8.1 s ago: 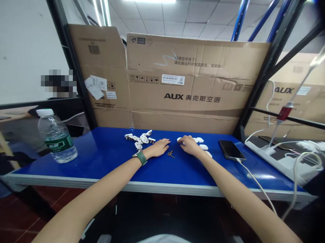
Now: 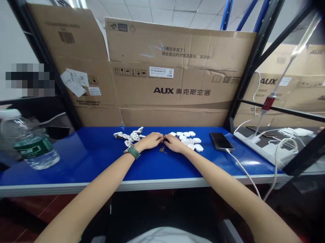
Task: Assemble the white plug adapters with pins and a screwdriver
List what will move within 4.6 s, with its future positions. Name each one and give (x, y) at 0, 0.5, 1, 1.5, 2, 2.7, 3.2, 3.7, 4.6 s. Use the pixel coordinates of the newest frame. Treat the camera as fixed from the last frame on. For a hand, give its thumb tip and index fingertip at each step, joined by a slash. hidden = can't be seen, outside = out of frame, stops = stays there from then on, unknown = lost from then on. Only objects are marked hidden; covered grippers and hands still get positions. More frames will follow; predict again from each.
left hand: (163, 139)/(161, 143) (162, 142)/(163, 142) (163, 143)/(165, 141) (163, 143)/(165, 140) (155, 139)/(164, 138) (156, 141)/(163, 140) (158, 141)/(164, 141) (155, 140)/(163, 141) (160, 140)/(163, 140)

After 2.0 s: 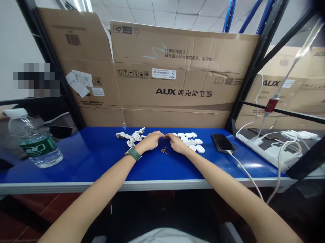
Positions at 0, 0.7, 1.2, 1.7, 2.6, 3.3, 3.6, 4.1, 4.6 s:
left hand: (157, 139)/(165, 138) (158, 142)/(165, 141) (160, 142)/(166, 141) (157, 141)/(165, 142) (162, 141)/(165, 141) (160, 139)/(164, 136) (162, 137)/(163, 136) (164, 138)/(162, 139) (162, 132)/(159, 139)

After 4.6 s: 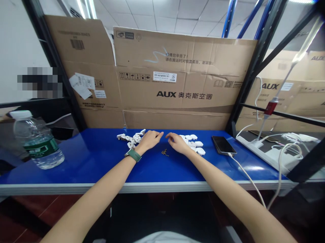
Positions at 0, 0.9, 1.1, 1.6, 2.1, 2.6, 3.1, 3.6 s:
white plug base with pins: hidden (145, 139) (145, 139) (155, 143) (154, 144) (157, 137) (161, 139) (164, 136)
white plug cover: hidden (173, 138) (171, 140) (171, 140) (172, 135) (173, 134) (165, 138) (167, 135)
left hand: (162, 134)/(160, 141) (146, 140)/(146, 138) (145, 141)/(145, 141) (157, 142)/(157, 142) (154, 149)/(157, 143) (159, 140)/(160, 137) (164, 144)/(163, 137) (166, 140)/(166, 133)
right hand: (171, 140)/(166, 138) (176, 141)/(173, 139) (174, 141)/(172, 141) (171, 142)/(170, 138) (171, 135)/(169, 134) (172, 135)/(170, 132) (166, 142)/(163, 135) (166, 139)/(166, 131)

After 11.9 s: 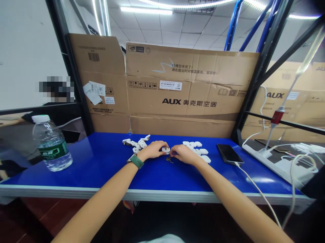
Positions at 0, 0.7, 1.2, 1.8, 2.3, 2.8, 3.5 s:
small screwdriver: hidden hidden hidden hidden (172, 146) (172, 145) (176, 138)
right hand: (174, 156)/(171, 157) (176, 149)/(170, 146) (173, 150)/(165, 143) (175, 150)/(163, 140) (176, 151)/(168, 138) (174, 150)/(169, 138) (176, 136)/(173, 135)

